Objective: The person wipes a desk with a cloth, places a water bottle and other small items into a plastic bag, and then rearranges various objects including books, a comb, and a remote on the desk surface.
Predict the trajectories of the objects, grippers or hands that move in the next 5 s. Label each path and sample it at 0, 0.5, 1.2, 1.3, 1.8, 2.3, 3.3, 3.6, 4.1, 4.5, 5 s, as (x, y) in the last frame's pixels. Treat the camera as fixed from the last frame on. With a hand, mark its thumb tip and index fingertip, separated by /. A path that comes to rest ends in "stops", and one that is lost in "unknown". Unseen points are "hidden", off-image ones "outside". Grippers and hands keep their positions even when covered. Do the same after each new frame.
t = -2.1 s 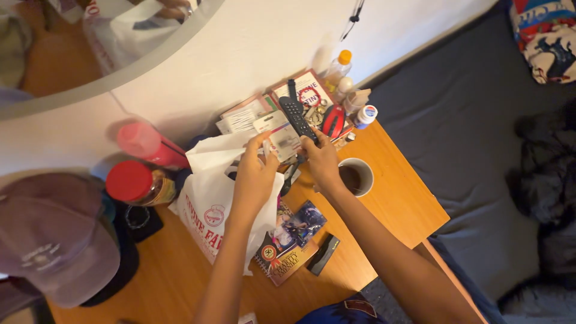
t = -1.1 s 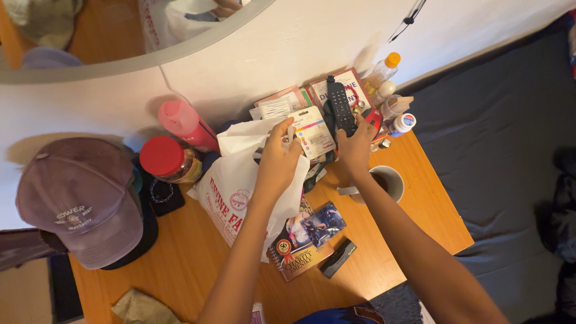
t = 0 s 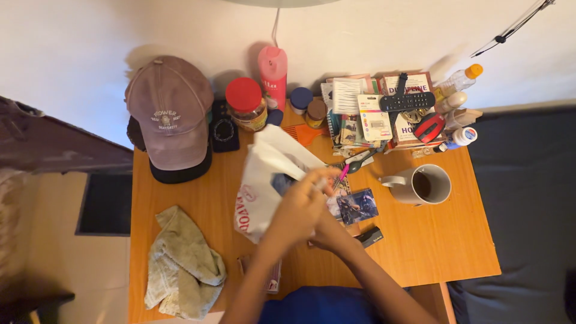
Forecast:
white plastic bag with red print: (273, 184) (282, 203) (336, 318) outside outside outside outside outside outside hidden hidden
small clear box with purple label: (273, 277) (273, 277) (273, 277) (273, 277) (273, 277) (273, 277) (273, 277) (273, 277) (255, 298) (273, 249) (296, 192)
olive green cloth: (183, 265) (183, 265) (183, 265) (183, 265) (183, 265) (183, 265) (183, 265) (183, 265) (176, 274) (208, 231) (225, 212)
left hand: (319, 194)/(336, 173) (301, 265)/(277, 208) outside outside outside outside outside outside (219, 281)/(200, 263) (230, 253)/(233, 237) (241, 240)/(249, 229)
right hand: (297, 227)/(300, 200) (292, 227)/(287, 212) outside/(336, 313) outside/(346, 320) outside outside outside outside outside/(240, 284) (255, 271)/(258, 234) (280, 208)/(291, 175)

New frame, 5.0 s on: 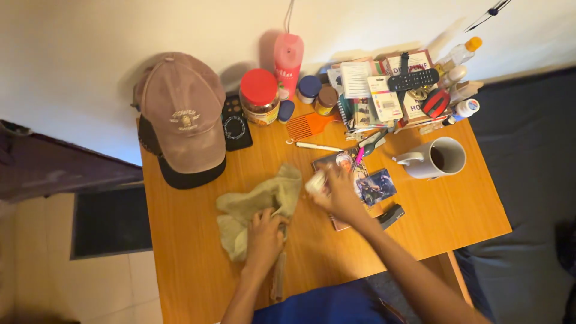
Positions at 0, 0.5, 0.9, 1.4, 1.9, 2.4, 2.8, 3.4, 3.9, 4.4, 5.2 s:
small clear box with purple label: (317, 184) (363, 99) (376, 81) (386, 68) (379, 68) (374, 80) (378, 75) (388, 63) (388, 60) (387, 62) (393, 67)
olive green cloth: (256, 209) (273, 167) stops
white retail pack with coloured stripe: (384, 98) (384, 98) (384, 98) (384, 98) (384, 98) (384, 98) (384, 98) (384, 98) (389, 96) (382, 106) (362, 70)
box of cotton swabs: (356, 80) (356, 80) (356, 80) (356, 80) (356, 80) (356, 80) (356, 80) (360, 61) (368, 54) (368, 54) hidden
left hand: (278, 233)/(285, 222) (314, 162)/(312, 149) (377, 136)/(377, 93) (378, 110)/(381, 81) (361, 129)/(354, 84) (365, 128)/(359, 83) (369, 123)/(363, 83) (363, 90)/(360, 68) (382, 97)/(383, 76) (380, 110)/(373, 119) (354, 76)/(345, 86)
right hand: (313, 198)/(321, 166) (362, 115)/(367, 75) (378, 97)/(376, 53) (393, 83)/(389, 43) (382, 84)/(377, 45) (380, 94)/(372, 57) (382, 89)/(374, 53) (395, 78)/(397, 33) (396, 76)/(390, 32) (392, 77)/(387, 39) (394, 71)/(395, 55)

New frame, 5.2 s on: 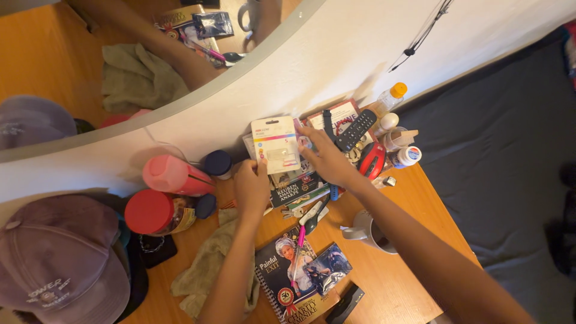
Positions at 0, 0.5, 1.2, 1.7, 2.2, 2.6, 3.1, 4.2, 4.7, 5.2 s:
black remote control: (356, 131) (356, 131) (354, 132) (350, 132) (331, 115) (317, 114) (324, 114) stops
small clear box with purple label: (303, 140) (293, 133) stops
olive green cloth: (209, 268) (209, 268) (209, 268) (209, 268) (209, 268) (209, 268) (209, 268) (218, 307) outside outside
white retail pack with coloured stripe: (275, 144) (266, 148) stops
black wristwatch: (329, 129) (329, 129) (331, 144) (330, 137) (331, 139) (328, 139) stops
pink pen: (301, 240) (301, 240) (301, 240) (301, 240) (301, 240) (301, 240) hidden (268, 266) (291, 307) outside
left hand: (263, 161)/(261, 168) (258, 167)/(252, 172) (336, 152)/(324, 155) (333, 142)/(328, 149) (338, 149)/(326, 149) (341, 152)/(326, 143) (307, 226)/(308, 217) outside outside outside
right hand: (301, 150)/(299, 129) (319, 141)/(317, 123) (360, 145)/(341, 131) (357, 142)/(342, 123) (338, 125)/(325, 103) (319, 121)/(309, 100) (412, 230)/(405, 219) (276, 286)/(271, 276) outside/(290, 313) outside

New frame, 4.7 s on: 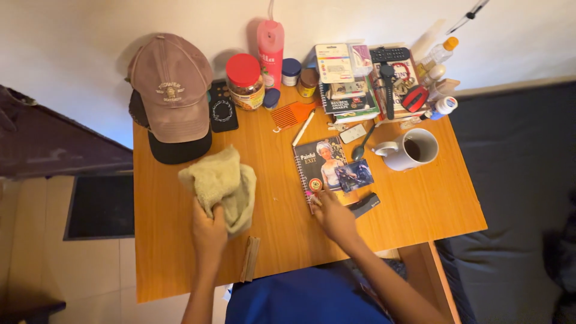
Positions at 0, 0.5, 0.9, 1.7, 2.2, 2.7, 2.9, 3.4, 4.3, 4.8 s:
olive green cloth: (220, 187) (230, 199) (223, 196) stops
pink pen: (314, 200) (303, 217) (308, 190) (296, 187) (294, 164) (273, 156) (288, 139) (301, 133) (323, 101) (322, 95)
dark blue picture card: (355, 176) (355, 176) (355, 176) (344, 180) (315, 172) (290, 165) (303, 151) (312, 147) (328, 133) (325, 125)
small white rectangular device: (352, 133) (352, 133) (352, 133) (352, 133) (352, 133) (344, 136) (346, 136) (351, 104) (354, 101) (357, 101)
left hand: (220, 204)/(208, 193) (256, 216)/(236, 202) (309, 195)/(305, 189) (305, 183)/(305, 189) (306, 170)/(304, 171) (284, 160)/(280, 167) (296, 142)/(293, 145) (308, 137)/(305, 140) (330, 110)/(320, 86) (331, 97)/(327, 76)
right hand: (314, 207)/(320, 191) (308, 230)/(306, 209) (309, 201)/(312, 177) (331, 193)/(342, 172) (330, 167)/(327, 164) (336, 142)/(358, 122) (337, 140)/(360, 121) (343, 105)/(369, 84) (355, 104)/(373, 91) (358, 102)/(376, 88)

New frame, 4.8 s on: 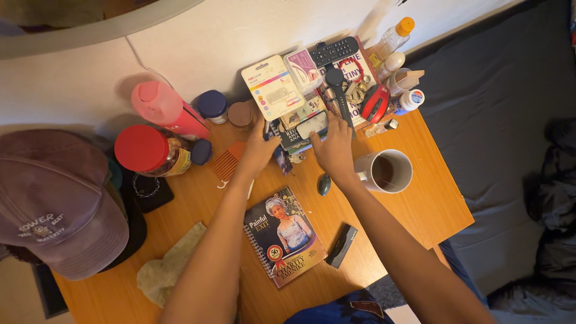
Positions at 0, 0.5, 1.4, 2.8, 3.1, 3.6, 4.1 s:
pink pen: (267, 131) (267, 130) (274, 133) (254, 239) (245, 277) (269, 284) (278, 306)
dark blue picture card: (283, 160) (282, 161) (284, 167) (308, 235) (332, 239) (416, 199) (422, 185)
left hand: (278, 137)/(266, 108) (276, 143)/(266, 111) (280, 150)/(266, 113) (261, 247)/(263, 238) (253, 279)/(258, 269) (277, 286)/(284, 280) (274, 296)/(286, 289)
right hand: (313, 134)/(331, 111) (317, 138)/(335, 116) (308, 151)/(329, 130) (316, 232)/(314, 228) (339, 232)/(334, 234) (424, 195)/(427, 193) (412, 214)/(424, 200)

